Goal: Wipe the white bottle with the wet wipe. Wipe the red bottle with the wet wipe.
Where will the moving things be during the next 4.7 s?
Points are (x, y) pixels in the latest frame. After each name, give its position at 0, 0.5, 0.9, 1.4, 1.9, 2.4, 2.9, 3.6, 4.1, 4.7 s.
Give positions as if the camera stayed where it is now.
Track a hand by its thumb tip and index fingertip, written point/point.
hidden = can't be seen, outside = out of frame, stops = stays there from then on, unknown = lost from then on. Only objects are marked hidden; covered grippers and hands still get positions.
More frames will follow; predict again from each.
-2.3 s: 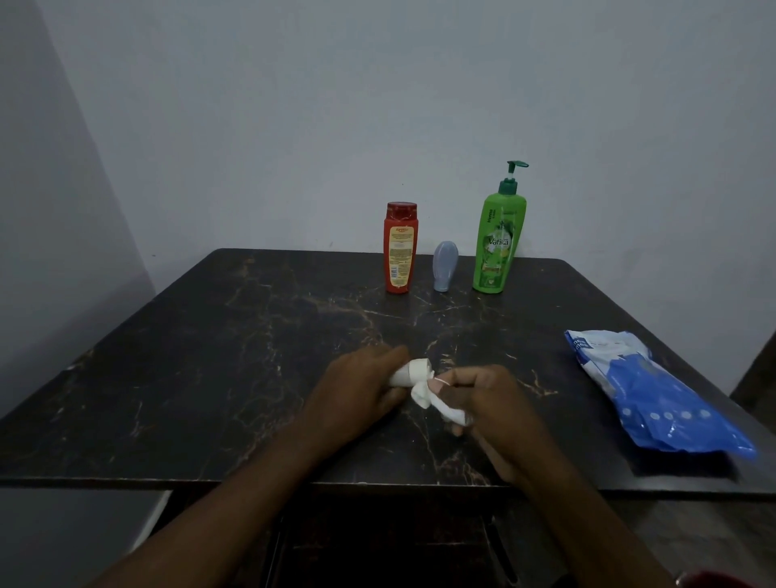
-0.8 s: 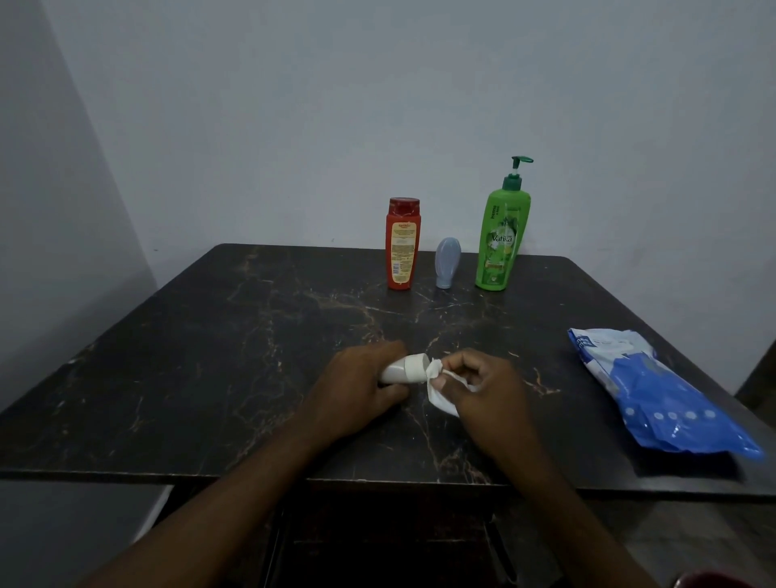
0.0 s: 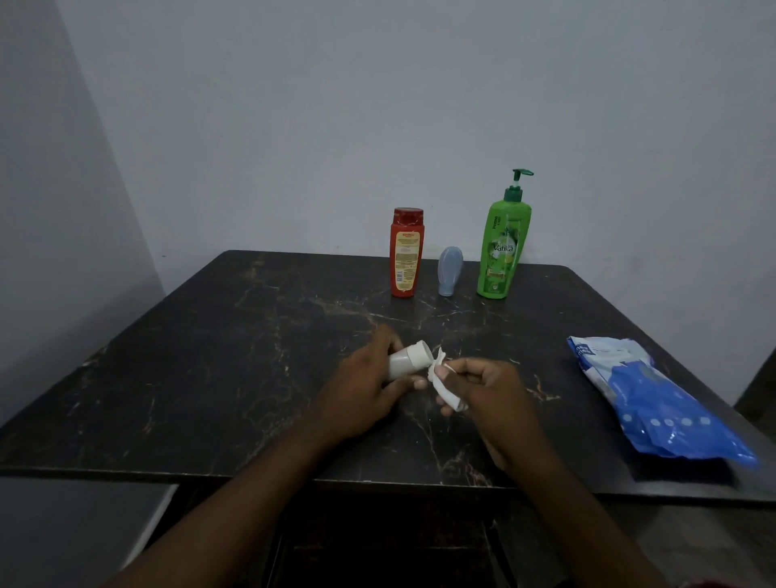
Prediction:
small white bottle: (399, 364) (375, 328) (353, 270) stops
white wet wipe: (444, 382) (437, 342) (422, 315) (414, 308) (411, 309) (410, 309) (410, 308) (420, 303) (451, 293) (483, 364)
red bottle: (406, 253) (406, 253) (406, 253) (406, 253) (406, 253) (406, 253) (406, 253) (407, 255) (396, 292) (428, 373)
left hand: (424, 381)/(405, 353) (372, 343)/(371, 314) (348, 269)/(349, 242) (355, 268)/(351, 248) (356, 270)/(353, 251) (358, 270)/(356, 249) (373, 254)/(368, 220) (409, 228)/(420, 213) (369, 256)/(364, 246) (382, 363)/(382, 344)
right hand: (440, 369)/(432, 371) (436, 335)/(434, 332) (424, 308)/(424, 306) (420, 300)/(422, 296) (417, 302)/(416, 299) (416, 302)/(416, 298) (416, 302)/(415, 299) (426, 298)/(424, 295) (457, 291)/(457, 287) (501, 356)/(487, 342)

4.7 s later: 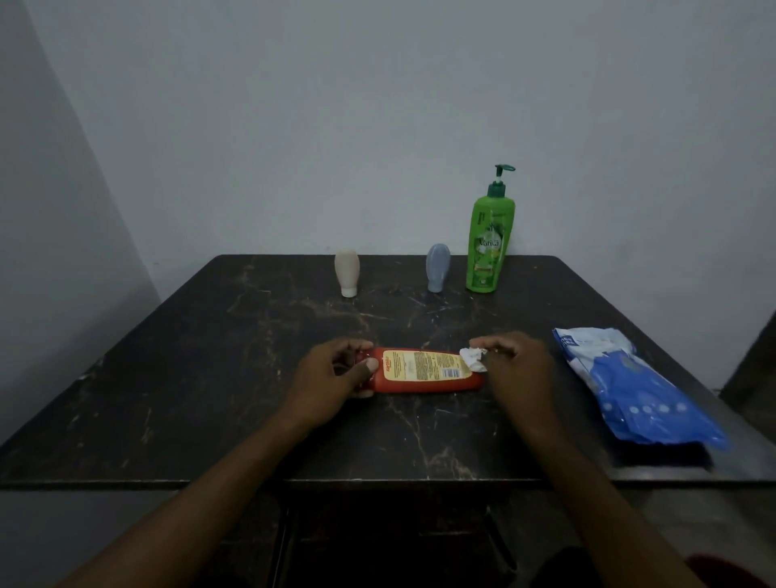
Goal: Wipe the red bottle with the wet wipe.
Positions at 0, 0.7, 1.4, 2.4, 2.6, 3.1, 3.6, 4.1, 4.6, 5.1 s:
white wet wipe: (473, 359) (486, 370) (401, 390) (492, 369) (461, 374) (468, 373) (387, 368) (392, 372) (412, 357) (411, 357)
left hand: (373, 362)/(373, 343) (396, 404)/(381, 354) (394, 406)/(378, 365) (394, 410)/(382, 361) stops
right hand: (490, 350)/(475, 337) (496, 364)/(497, 352) (410, 392)/(404, 367) (500, 368)/(505, 369) (461, 371)/(467, 357) (467, 369)/(467, 358) (385, 381)/(384, 347) (388, 387)/(389, 349) (410, 383)/(411, 339) (406, 383)/(410, 346)

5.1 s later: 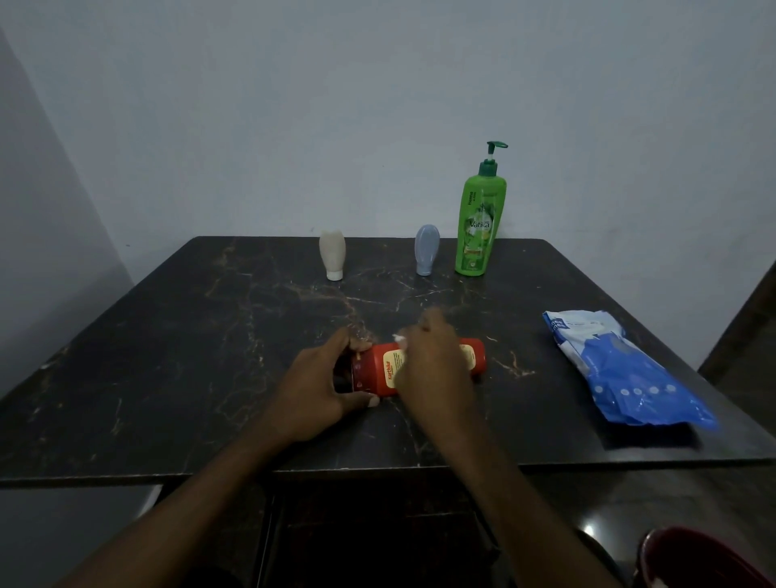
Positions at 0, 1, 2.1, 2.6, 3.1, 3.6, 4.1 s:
white wet wipe: (399, 341) (462, 354) (401, 371) (432, 355) (476, 353) (395, 374) (450, 346)
left hand: (378, 398)/(370, 347) (380, 399)/(369, 348) (380, 387)/(367, 363) (374, 371)/(363, 376) (382, 389)/(371, 361) (376, 393)/(370, 348) (372, 392)/(366, 349)
right hand: (394, 367)/(398, 329) (464, 358)/(467, 338) (410, 380)/(400, 340) (439, 364)/(433, 332) (481, 360)/(477, 337) (403, 379)/(397, 344) (449, 349)/(451, 326)

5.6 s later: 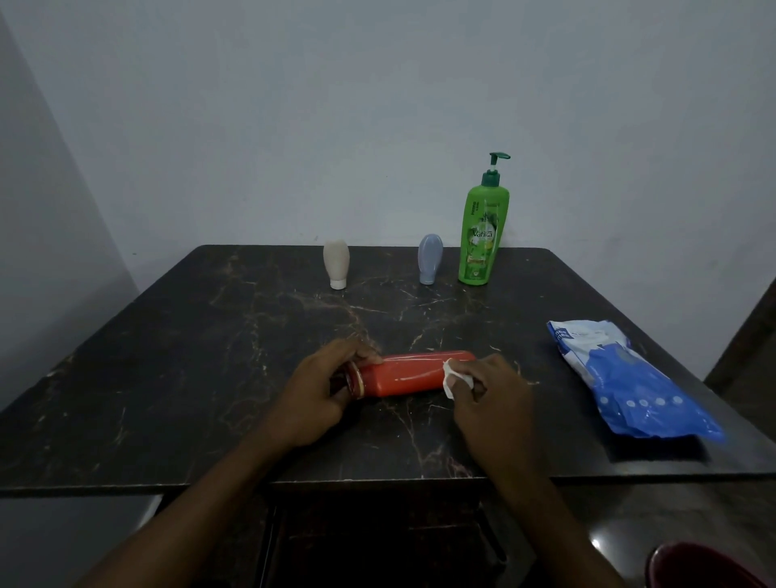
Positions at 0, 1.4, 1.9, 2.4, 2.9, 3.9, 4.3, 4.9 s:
white wet wipe: (453, 378) (450, 377) (457, 376) (373, 389) (441, 364) (365, 366) (460, 352) (391, 363)
left hand: (356, 389)/(378, 357) (384, 411)/(378, 342) (386, 413)/(379, 342) (380, 410)/(378, 345) (384, 415)/(380, 347) (377, 415)/(370, 366) (386, 417)/(368, 365) (387, 418)/(374, 362)
right hand: (455, 379)/(452, 363) (452, 372)/(442, 369) (461, 370)/(453, 358) (379, 384)/(368, 370) (441, 356)/(441, 347) (362, 393)/(363, 351) (459, 370)/(455, 341) (392, 383)/(387, 336)

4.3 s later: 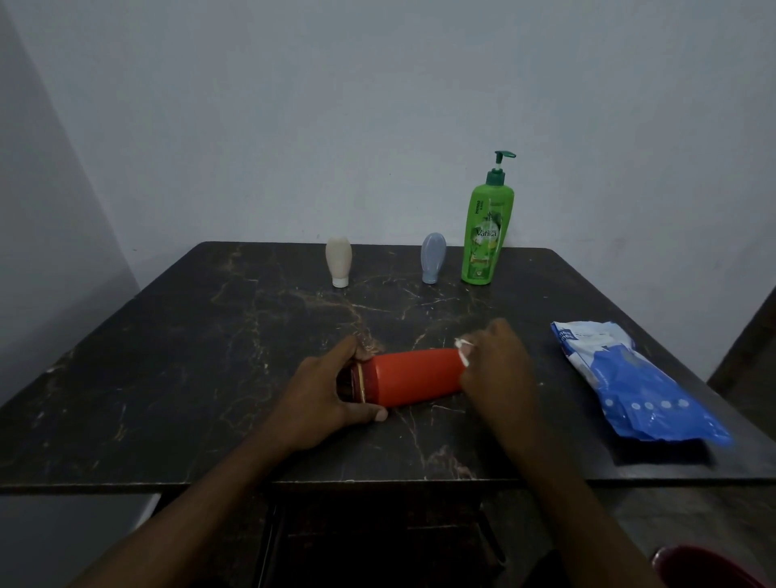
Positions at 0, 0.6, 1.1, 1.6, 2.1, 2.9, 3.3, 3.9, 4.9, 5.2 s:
white wet wipe: (463, 352) (394, 363) (484, 378) (444, 366) (456, 363) (422, 354) (456, 360) (434, 391) (418, 355) (430, 392)
red bottle: (415, 376) (415, 373) (418, 377) (407, 375) (410, 375) (409, 370) (396, 349) (385, 340) (383, 381) (381, 381)
left hand: (389, 417)/(371, 364) (390, 418)/(377, 361) (390, 418)/(374, 364) (377, 404)/(370, 370) (377, 403)/(372, 369) (378, 397)/(372, 358) (359, 356)/(347, 319) (401, 370)/(378, 304) (404, 403)/(368, 364) (404, 403)/(372, 354)
right hand: (463, 370)/(458, 341) (395, 383)/(390, 335) (490, 373)/(493, 361) (445, 375)/(440, 340) (455, 376)/(448, 340) (424, 372)/(416, 329) (456, 354)/(452, 342) (431, 376)/(426, 372) (425, 362)/(418, 346) (438, 386)/(430, 377)

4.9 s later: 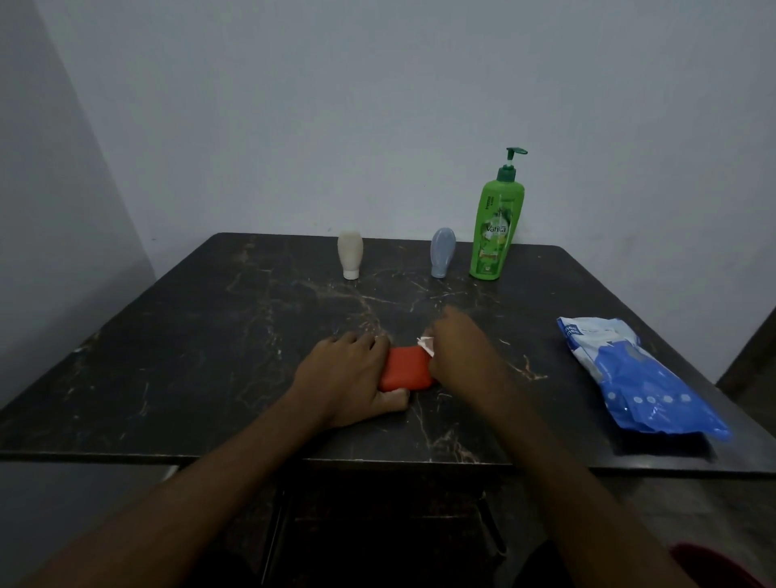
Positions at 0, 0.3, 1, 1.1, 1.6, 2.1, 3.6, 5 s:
white wet wipe: (426, 346) (436, 380) (434, 376) (433, 360) (434, 351) (441, 377) (432, 363) (463, 357)
red bottle: (392, 369) (390, 369) (389, 367) (390, 366) (394, 367) (392, 367) (390, 369) (380, 345)
left hand: (412, 390)/(377, 352) (411, 391)/(381, 343) (412, 389)/(382, 341) (413, 392)/(384, 342) (414, 388)/(389, 343) (411, 380)/(392, 334) (422, 393)/(390, 344) (403, 368)/(373, 315)
right hand: (432, 352)/(426, 337) (445, 375)/(437, 366) (443, 377)/(433, 359) (441, 362)/(430, 341) (433, 364)/(431, 341) (447, 374)/(437, 362) (424, 375)/(428, 332) (469, 354)/(457, 338)

